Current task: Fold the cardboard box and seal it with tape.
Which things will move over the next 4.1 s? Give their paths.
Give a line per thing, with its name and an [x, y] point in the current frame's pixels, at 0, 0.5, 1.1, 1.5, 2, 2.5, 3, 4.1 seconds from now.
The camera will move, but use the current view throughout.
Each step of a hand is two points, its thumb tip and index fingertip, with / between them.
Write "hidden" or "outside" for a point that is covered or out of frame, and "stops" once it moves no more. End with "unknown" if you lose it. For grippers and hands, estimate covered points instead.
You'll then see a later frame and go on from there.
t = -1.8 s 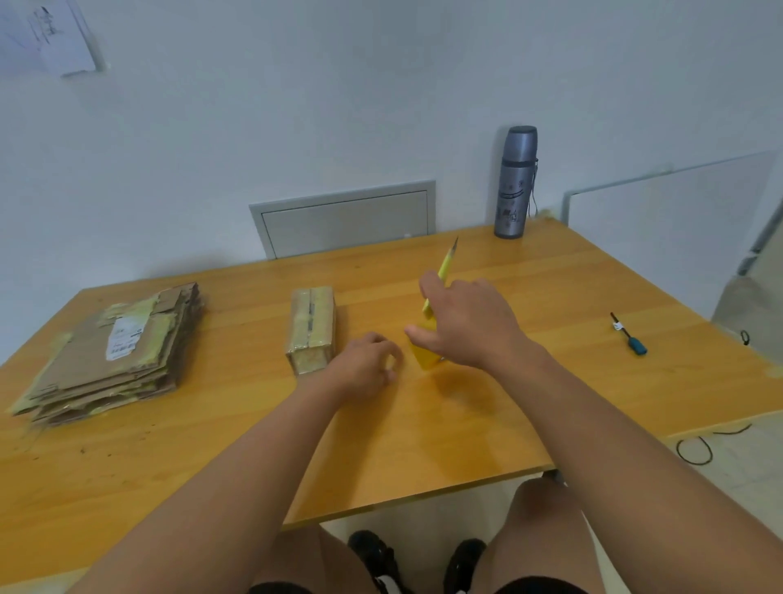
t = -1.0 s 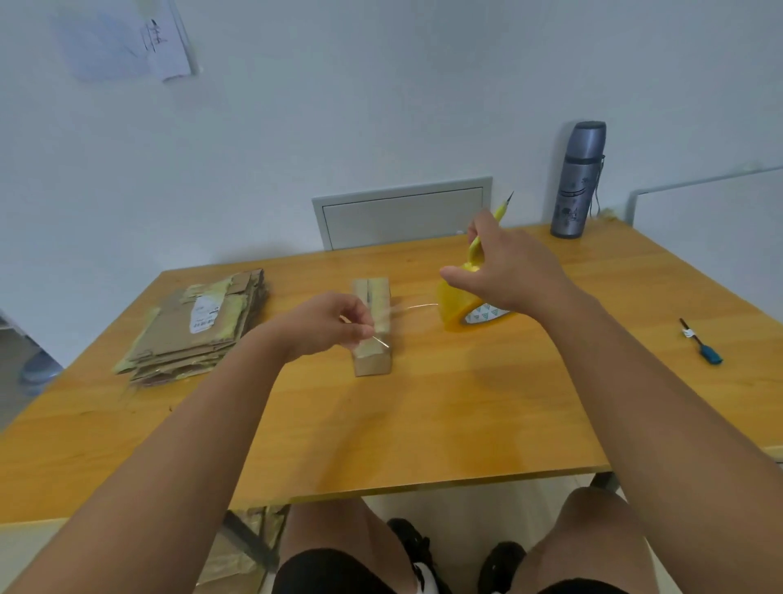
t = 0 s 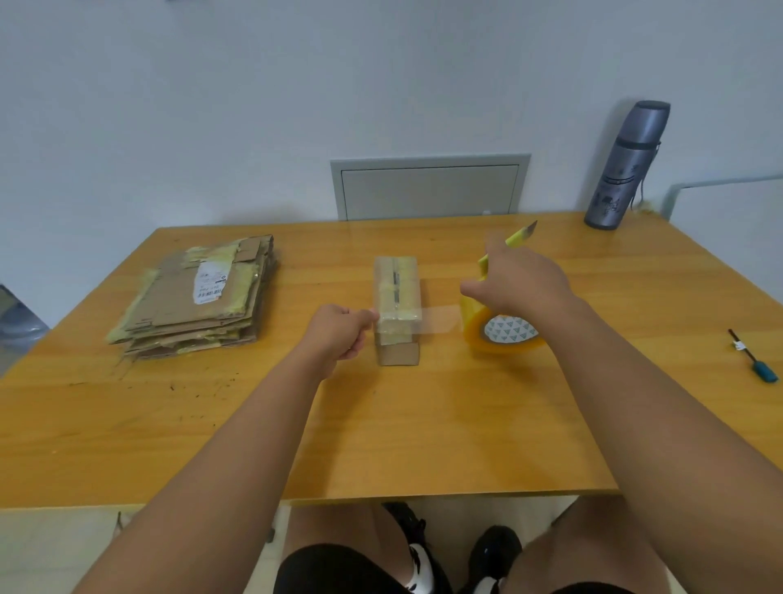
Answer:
small narrow cardboard box: [398, 309] [401, 306] [399, 300] [387, 292] stops
yellow packing tape roll: [502, 321] [499, 325] [498, 323] [479, 313] [554, 336] [565, 319] stops
yellow utility knife: [509, 245] [504, 247] [502, 245] [499, 261] [547, 248] [477, 229] [449, 273] [427, 293]
left hand: [376, 311]/[368, 327] [378, 329]/[391, 317] [387, 331]/[397, 318] [381, 322]/[382, 315] [385, 334]/[383, 316] [388, 337]/[389, 308] stops
right hand: [464, 280]/[488, 252] [462, 286]/[484, 260] [455, 281]/[479, 255] [462, 273]/[485, 262] [501, 294]/[522, 265] [455, 246]/[459, 241] [446, 257]/[443, 277] [429, 282]/[424, 295]

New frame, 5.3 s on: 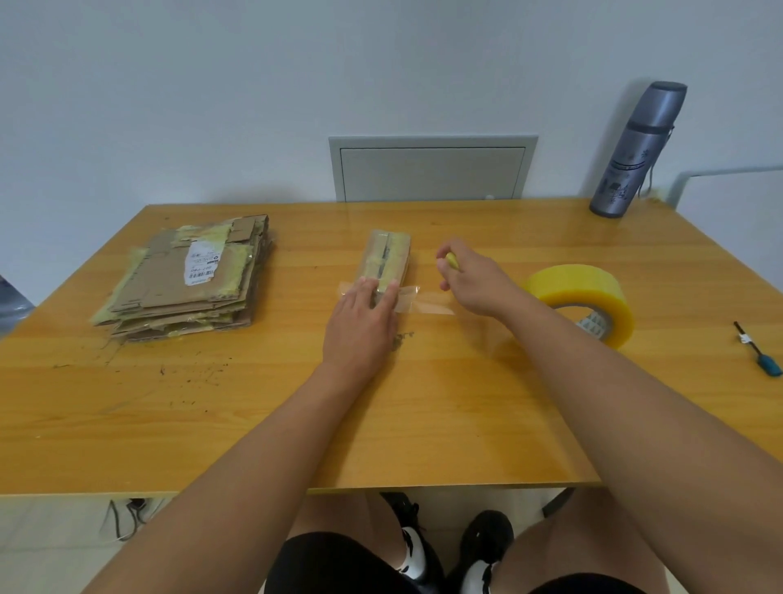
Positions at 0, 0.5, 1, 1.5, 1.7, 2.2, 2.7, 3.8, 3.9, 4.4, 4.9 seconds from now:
small narrow cardboard box: [383, 274] [383, 274] [374, 271] [375, 270] [373, 267] [372, 264] [375, 266] [366, 270] stops
yellow utility knife: [451, 261] [450, 280] [437, 299] [415, 273] [413, 276] [420, 281] [415, 281] [403, 266] [404, 266] [409, 267] [412, 275]
left hand: [385, 314]/[387, 287] [382, 318]/[386, 288] [381, 301]/[381, 281] [389, 311]/[387, 281] [381, 302]/[374, 280] [368, 294]/[374, 280] [350, 290]/[351, 273] [358, 296]/[363, 280] [359, 292]/[362, 280] [364, 289]/[363, 282] [366, 289]/[364, 280]
right hand: [438, 260]/[435, 261] [452, 300]/[438, 283] [422, 326]/[431, 300] [399, 282]/[417, 264] [399, 285]/[416, 266] [395, 297]/[412, 276] [392, 274]/[416, 274] [385, 295]/[383, 273] [387, 293]/[383, 273] [394, 297]/[387, 273] [388, 300]/[394, 283]

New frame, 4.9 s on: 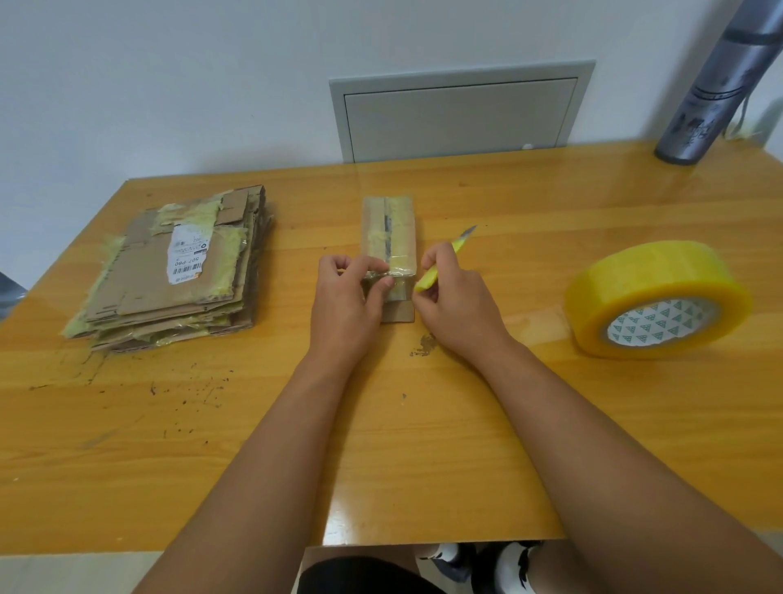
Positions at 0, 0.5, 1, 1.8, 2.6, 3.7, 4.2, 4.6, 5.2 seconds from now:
small narrow cardboard box: [390, 255] [385, 260] [382, 257] [385, 256] [379, 234] [385, 239] [389, 283] [384, 292] [378, 312]
yellow utility knife: [445, 257] [441, 255] [431, 255] [434, 252] [518, 200] [525, 208] [502, 227] [503, 235] [495, 265]
left hand: [388, 277]/[385, 265] [370, 295]/[390, 270] [360, 290]/[388, 271] [387, 279]/[386, 270] [292, 255]/[316, 243] [302, 231]/[315, 263] [310, 261]/[306, 266] [305, 276]/[303, 274] [313, 308]/[311, 301]
right hand: [417, 290]/[423, 268] [429, 287]/[422, 263] [422, 283]/[406, 257] [411, 289]/[413, 259] [476, 195]/[500, 195] [456, 226]/[497, 211] [449, 268]/[471, 245] [457, 283]/[467, 250] [455, 306]/[461, 280]

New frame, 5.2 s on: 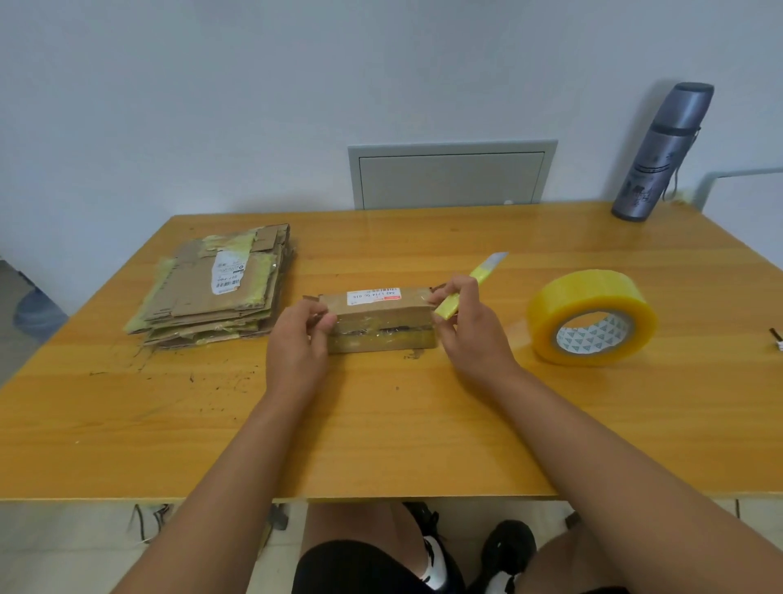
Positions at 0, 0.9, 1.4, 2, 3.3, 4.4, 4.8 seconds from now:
small narrow cardboard box: [379, 320] [373, 296] [377, 290] [370, 271] [385, 283] [547, 207] [541, 196]
yellow utility knife: [470, 285] [455, 265] [456, 278] [475, 276] [434, 236] [599, 222] [579, 210]
left hand: [328, 315]/[327, 311] [309, 282]/[312, 304] [318, 289]/[319, 275] [320, 272]/[313, 288] [374, 319]/[357, 274] [522, 220]/[518, 190] [506, 204]/[513, 177]
right hand: [440, 318]/[443, 295] [423, 293]/[435, 279] [428, 289]/[441, 285] [429, 273]/[458, 272] [412, 273]/[418, 250] [546, 251]/[574, 224] [540, 238]/[559, 210]

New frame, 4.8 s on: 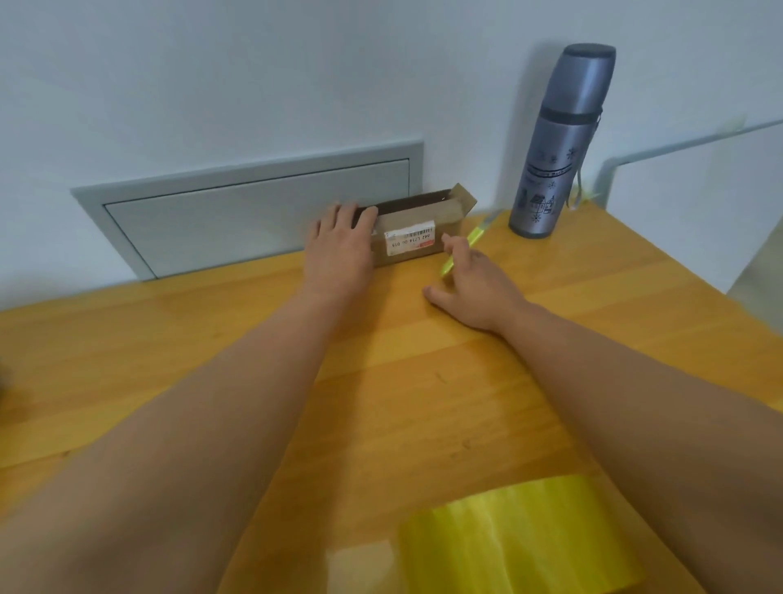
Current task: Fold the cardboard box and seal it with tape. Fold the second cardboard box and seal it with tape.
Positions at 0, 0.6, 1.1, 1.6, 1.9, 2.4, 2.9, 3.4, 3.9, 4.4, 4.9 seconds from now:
yellow utility knife: [469, 242] [467, 93] outside outside outside outside outside outside outside outside [142, 589]
wider cardboard box with old yellow tape: outside outside outside outside outside [139, 356] [216, 414] [224, 406] [250, 402] [246, 412] [253, 413]
left hand: [367, 244]/[370, 202] [275, 297]/[232, 209] outside outside outside unknown
right hand: [424, 290]/[443, 242] [361, 218]/[406, 147] outside outside/[37, 571] outside/[37, 578] outside/[69, 536] outside/[154, 590] outside outside/[159, 582] outside [106, 584]/[108, 552]

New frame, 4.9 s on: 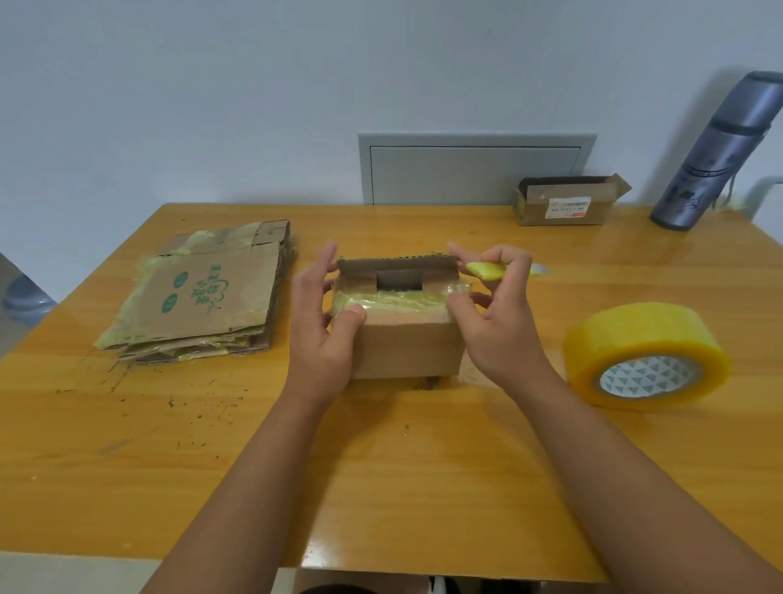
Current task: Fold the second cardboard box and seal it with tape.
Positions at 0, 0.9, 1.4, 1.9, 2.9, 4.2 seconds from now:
yellow packing tape roll: [646, 355] [646, 355] [646, 355] [646, 355] [662, 344] [559, 326]
yellow utility knife: [502, 271] [491, 297] [471, 283] [465, 304] [467, 457] [467, 457]
wider cardboard box with old yellow tape: [401, 321] [403, 351] [394, 346] [395, 347] [391, 339] [396, 322]
left hand: [356, 305]/[336, 246] [363, 325]/[371, 313] [351, 324]/[360, 315] [390, 335]/[362, 313] [387, 327]/[360, 292] [397, 323]/[366, 280]
right hand: [452, 291]/[475, 264] [424, 328]/[451, 304] [487, 325]/[477, 286] [471, 315]/[482, 306] [552, 355]/[553, 332] [532, 311]/[605, 326]

